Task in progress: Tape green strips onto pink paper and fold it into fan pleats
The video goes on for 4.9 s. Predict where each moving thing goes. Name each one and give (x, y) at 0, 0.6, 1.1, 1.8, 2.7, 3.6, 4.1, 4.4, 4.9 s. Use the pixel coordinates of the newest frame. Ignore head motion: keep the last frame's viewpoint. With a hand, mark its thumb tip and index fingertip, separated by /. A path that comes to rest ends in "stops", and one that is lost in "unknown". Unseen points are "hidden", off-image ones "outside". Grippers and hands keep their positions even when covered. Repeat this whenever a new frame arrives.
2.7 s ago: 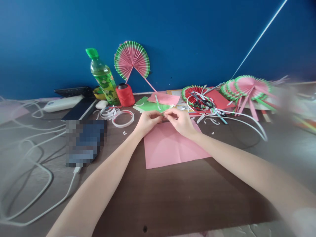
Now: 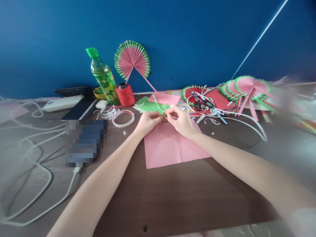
green paper strip: (160, 109) (163, 115) (163, 114) (163, 111) (169, 108) (161, 117) (163, 119) (159, 118) (162, 114)
white tape backing piece: hidden hidden (164, 114) (178, 102) (182, 136) hidden hidden hidden hidden
white tape backing piece: hidden hidden hidden hidden (177, 94) (162, 105) (162, 106) (162, 108) (162, 109)
left hand: (163, 118)/(164, 119) (158, 110)/(162, 114) (166, 118)/(165, 113) (164, 121)/(164, 110) (163, 112)/(164, 112) (162, 114)/(158, 114) (164, 114)/(161, 115) (163, 115)/(162, 113) (163, 115)/(162, 117)
right hand: (168, 116)/(167, 116) (169, 113)/(166, 113) (167, 115)/(164, 117) (185, 101)/(181, 99) (172, 99)/(175, 101) (162, 109)/(163, 110) (163, 111)/(161, 111) (164, 110)/(162, 111) (164, 114)/(163, 117)

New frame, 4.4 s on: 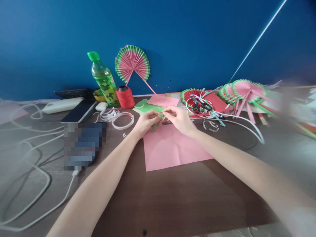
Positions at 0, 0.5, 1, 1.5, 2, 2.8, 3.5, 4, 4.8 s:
green paper strip: (159, 120) (161, 117) (161, 117) (161, 118) (160, 115) (156, 120) (156, 128) (158, 131) (158, 131)
white tape backing piece: (162, 110) (162, 112) (162, 113) (166, 112) (190, 99) hidden hidden hidden hidden
white tape backing piece: hidden hidden hidden hidden hidden (160, 101) (160, 115) (161, 116) (162, 117)
left hand: (163, 118)/(161, 116) (162, 118)/(162, 119) (163, 118)/(161, 121) (161, 117)/(159, 119) (159, 116)/(159, 113) (157, 110)/(164, 115) (163, 120)/(166, 121) (163, 122)/(167, 124) (163, 122)/(167, 124)
right hand: (164, 113)/(162, 114) (163, 117)/(162, 120) (164, 117)/(163, 121) (169, 109)/(168, 111) (188, 100)/(186, 97) (167, 118)/(156, 109) (163, 115)/(161, 118) (163, 117)/(164, 122) (165, 117)/(163, 120)

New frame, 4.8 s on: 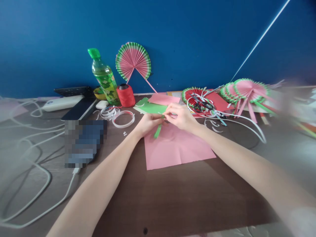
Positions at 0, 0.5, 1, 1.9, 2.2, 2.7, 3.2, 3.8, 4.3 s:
green paper strip: (159, 130) (158, 127) (152, 126) (160, 116) (155, 119) (156, 130) (160, 125) (165, 125) (166, 126)
white tape backing piece: (163, 116) (190, 93) hidden hidden hidden hidden hidden hidden hidden
left hand: (164, 120)/(168, 122) (165, 119)/(167, 123) (161, 118)/(168, 116) (164, 115)/(166, 120) (159, 119)/(160, 123) (151, 135)/(152, 133) (147, 132)/(149, 130) (149, 129)/(151, 128) (151, 129)/(152, 127)
right hand: (166, 115)/(164, 119) (194, 93)/(192, 94) (195, 96)/(188, 94) (171, 107)/(172, 108) (176, 106)/(177, 106) (174, 125)/(178, 123) (179, 118)/(183, 118) (184, 123)/(189, 123) (186, 124)/(192, 124)

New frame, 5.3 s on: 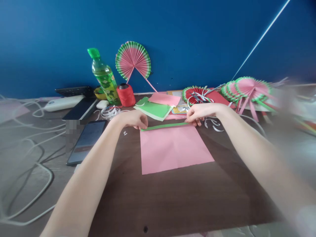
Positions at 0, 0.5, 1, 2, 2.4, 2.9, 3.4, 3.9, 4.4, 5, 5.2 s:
left hand: (145, 130)/(145, 129) (146, 131)/(144, 130) (145, 131)/(144, 130) (145, 131)/(144, 130) (145, 130)/(144, 131) (144, 130)/(144, 130) (142, 129)/(144, 128) (143, 129)/(142, 129) (137, 130)/(139, 129) (148, 131)/(148, 128) (164, 128)/(163, 126)

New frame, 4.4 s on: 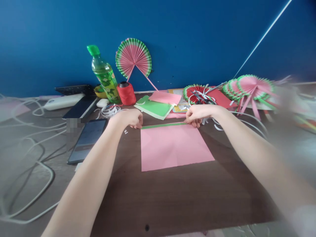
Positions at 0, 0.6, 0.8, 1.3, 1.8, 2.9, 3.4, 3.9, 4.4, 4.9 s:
pink paper sheet: (174, 146) (174, 146) (174, 146) (182, 158) (182, 161) (184, 161) (184, 161) (185, 159) (187, 156) (188, 154)
green paper strip: (166, 124) (166, 124) (169, 124) (161, 139) (159, 149) (160, 152) (161, 152) (162, 151) (163, 149) (166, 142)
left hand: (137, 128)/(139, 128) (149, 129)/(148, 126) (165, 127)/(164, 124) (174, 117)/(171, 125) (173, 119)/(170, 125) (170, 124)/(170, 128) (172, 121)/(176, 125) (175, 127)/(177, 128) (174, 122)/(177, 125) (177, 139)/(179, 119)
right hand: (183, 126)/(191, 125) (182, 125)/(190, 124) (183, 124)/(191, 124) (183, 120)/(186, 122) (178, 121)/(180, 124) (176, 131)/(179, 136) (177, 128)/(179, 130) (177, 129)/(180, 131) (174, 127)/(178, 128) (176, 118)/(181, 116)

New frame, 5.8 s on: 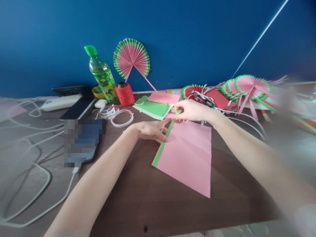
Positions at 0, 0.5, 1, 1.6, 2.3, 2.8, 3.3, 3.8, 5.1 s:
pink paper sheet: (186, 155) (185, 155) (185, 154) (184, 154) (182, 156) (180, 156) (177, 154) (174, 142) (171, 146)
green paper strip: (164, 142) (164, 141) (164, 141) (163, 141) (160, 140) (158, 140) (157, 138) (159, 123) (163, 126)
left hand: (170, 143)/(174, 120) (170, 142)/(179, 129) (171, 143)/(179, 133) (177, 127)/(179, 128) (174, 131)/(178, 120) (172, 130)/(177, 117) (170, 129)/(177, 118) (160, 129)/(160, 127) (144, 127)/(147, 126)
right hand: (169, 120)/(181, 116) (173, 120)/(180, 117) (173, 120)/(180, 118) (172, 120)/(179, 118) (169, 117)/(181, 120) (172, 115)/(178, 117) (172, 111)/(177, 115) (177, 108)/(181, 109) (188, 123)/(191, 122)

